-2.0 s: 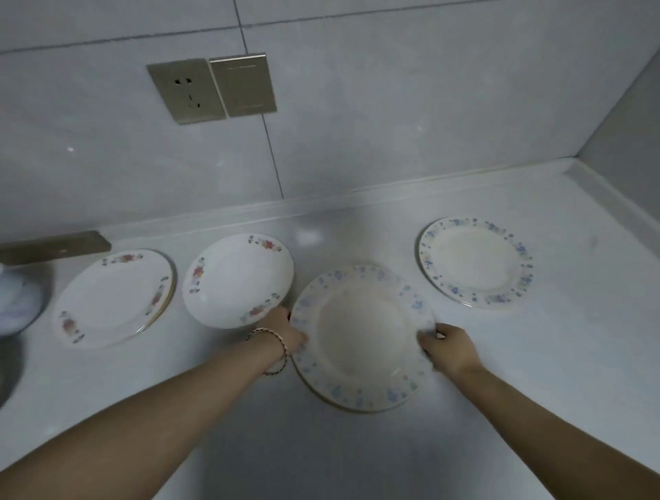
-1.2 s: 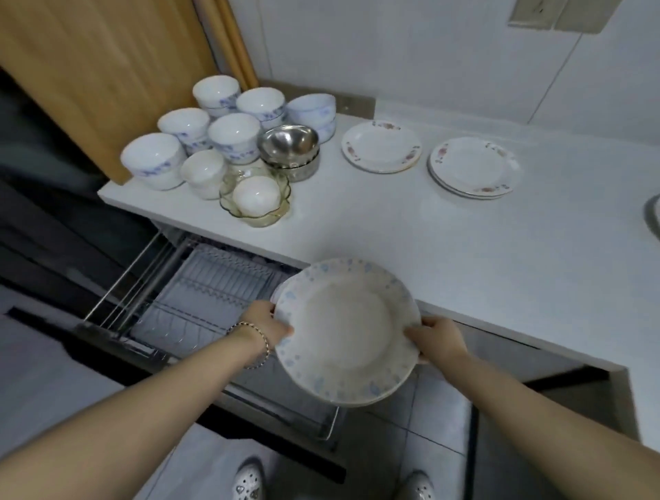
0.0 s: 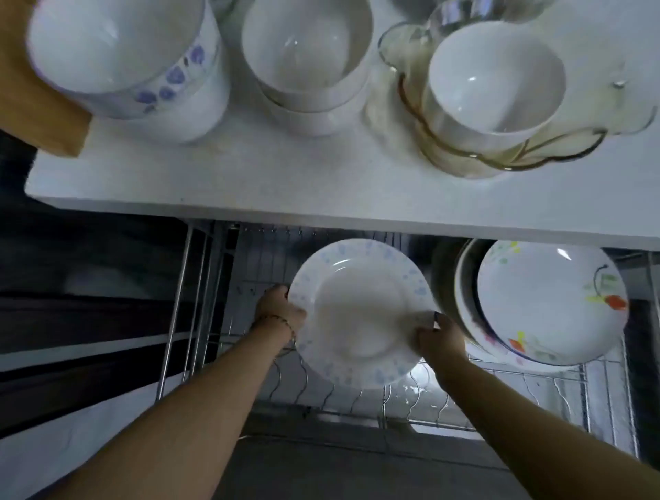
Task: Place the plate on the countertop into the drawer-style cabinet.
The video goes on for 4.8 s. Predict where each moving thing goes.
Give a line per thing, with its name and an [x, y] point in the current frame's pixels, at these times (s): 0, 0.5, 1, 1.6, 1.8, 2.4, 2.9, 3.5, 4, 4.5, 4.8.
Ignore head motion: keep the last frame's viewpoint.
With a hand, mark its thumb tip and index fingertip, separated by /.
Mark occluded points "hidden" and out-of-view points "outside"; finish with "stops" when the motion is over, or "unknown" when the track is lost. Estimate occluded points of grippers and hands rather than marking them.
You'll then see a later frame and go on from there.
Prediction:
stack of white plates with pale blue floral rim: [362, 312] [369, 302] [370, 286] stops
left hand: [299, 311]/[304, 307] [317, 297]/[315, 284] [345, 305]/[356, 298] outside unknown
right hand: [421, 337]/[416, 321] [423, 326]/[423, 326] [439, 358]/[448, 352] outside unknown

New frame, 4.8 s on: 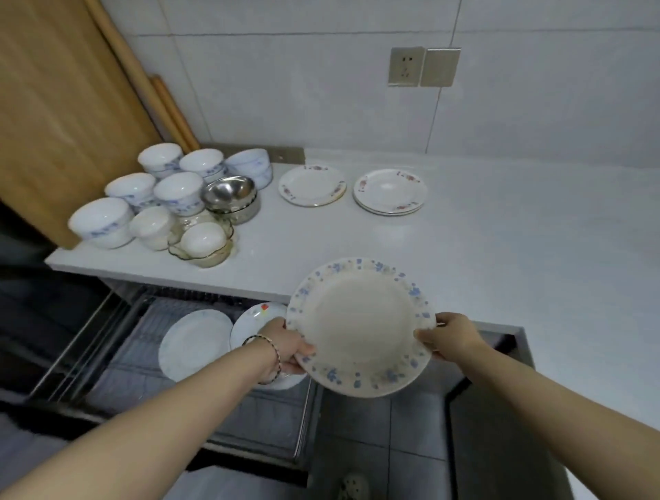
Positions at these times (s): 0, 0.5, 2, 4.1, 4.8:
stack of white plates with blue floral rim: [361, 326] [204, 372] [193, 346] hidden hidden
left hand: [313, 354]/[308, 339] [151, 395]/[153, 383] [159, 350]/[164, 342] [364, 197]/[362, 202] [361, 202]/[356, 198]
right hand: [417, 337]/[416, 332] [251, 381]/[257, 377] [211, 369]/[222, 364] [446, 209]/[447, 218] [416, 194]/[419, 200]

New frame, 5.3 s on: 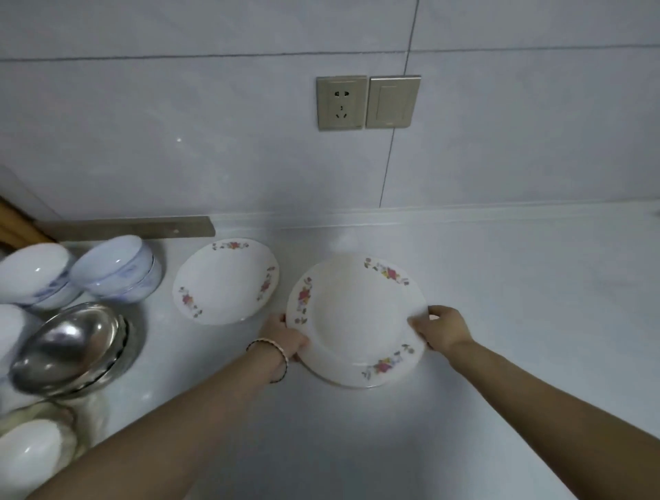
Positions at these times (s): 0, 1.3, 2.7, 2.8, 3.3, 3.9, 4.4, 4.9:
stack of white plates with red flowers: [357, 321] outside outside outside outside stops
left hand: [304, 347]/[303, 325] outside outside outside outside outside outside [187, 402]/[197, 401]
right hand: [409, 319]/[414, 318] outside outside outside outside outside outside [316, 378]/[315, 369]

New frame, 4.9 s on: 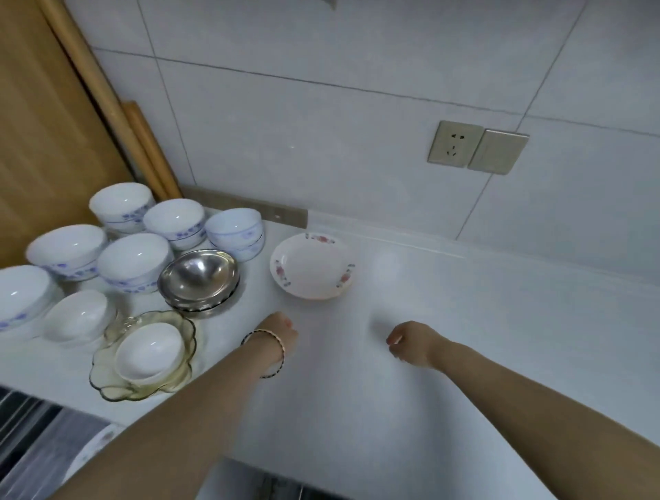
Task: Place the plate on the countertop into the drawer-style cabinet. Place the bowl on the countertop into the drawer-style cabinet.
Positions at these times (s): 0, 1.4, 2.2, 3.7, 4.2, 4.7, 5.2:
stack of gold-rimmed plates with red flowers: [312, 266] [297, 318] outside [124, 478] [107, 475] stops
amber glass dish with small white bowl: [146, 354] [146, 354] [146, 354] [146, 354] [146, 354] [124, 396] outside
left hand: [289, 334]/[297, 335] [270, 368]/[254, 353] outside outside/[81, 464] [44, 466]/[58, 460] [16, 448]/[41, 424] outside
right hand: [395, 344]/[389, 342] [345, 320]/[343, 311] outside outside [110, 423]/[116, 423] [108, 434]/[122, 415] outside

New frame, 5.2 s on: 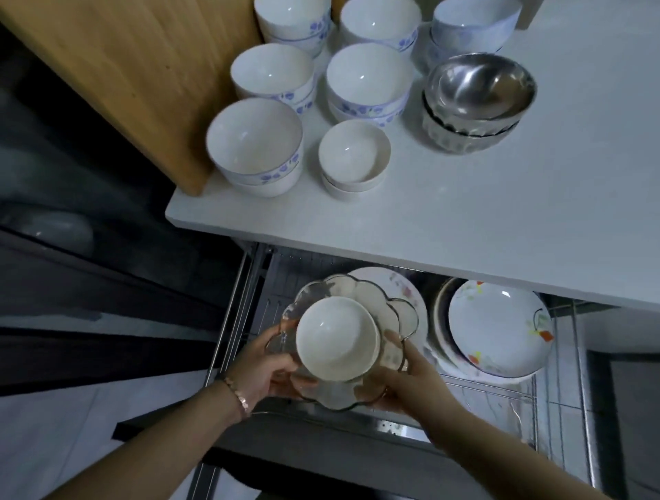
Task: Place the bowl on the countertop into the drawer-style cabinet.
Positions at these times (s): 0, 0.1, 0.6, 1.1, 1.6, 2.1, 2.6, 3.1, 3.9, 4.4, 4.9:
amber glass dish with small white bowl: [339, 339] [318, 335] [288, 282] [295, 279] stops
stack of small white bowls: [355, 157] [355, 157] [355, 157] [355, 157] [355, 157] [355, 157] [385, 256] [416, 420] [393, 410] stops
left hand: [297, 372]/[308, 329] [279, 364]/[289, 327] [233, 310]/[230, 296] [226, 313]/[236, 308] [231, 307]/[231, 294] [342, 178]/[326, 180] [357, 261]/[362, 223] [380, 399]/[375, 385] [338, 399]/[344, 392] [330, 334]/[334, 322] [230, 170]/[236, 164]
right hand: [358, 379]/[372, 333] [331, 380]/[344, 335] [280, 315]/[299, 297] [290, 307]/[311, 294] [297, 301]/[296, 304] [368, 165]/[378, 178] [405, 276]/[395, 249] [436, 427]/[432, 397] [410, 410]/[407, 387] [398, 363]/[399, 351] [274, 156]/[298, 161]

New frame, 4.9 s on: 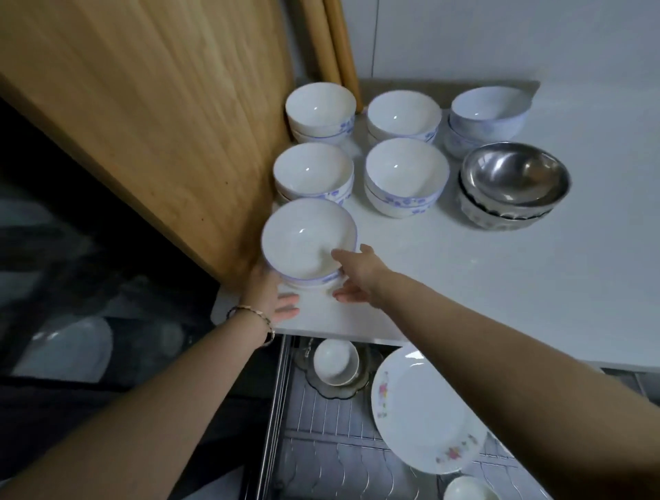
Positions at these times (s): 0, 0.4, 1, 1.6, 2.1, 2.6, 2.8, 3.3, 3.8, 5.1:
stack of blue-rimmed floral bowls: [309, 241] [362, 285] outside outside outside outside stops
stack of stainless steel bowls: [513, 183] [513, 183] [513, 183] [513, 183] [513, 183] [513, 183] [513, 183] [510, 182] [473, 322] [359, 480]
left hand: [285, 271]/[288, 261] [334, 296]/[326, 289] outside outside/[561, 492] outside/[551, 477] [554, 472]/[554, 480] [487, 399]/[503, 398] [367, 273]/[380, 270] [451, 324]/[429, 314] [342, 470]/[319, 456]
right hand: [331, 254]/[347, 252] [398, 317]/[386, 295] outside outside/[609, 466] outside/[615, 476] [652, 483]/[635, 470] [611, 395]/[580, 384] [502, 200]/[494, 203] [530, 361]/[507, 335] [449, 472]/[437, 466]

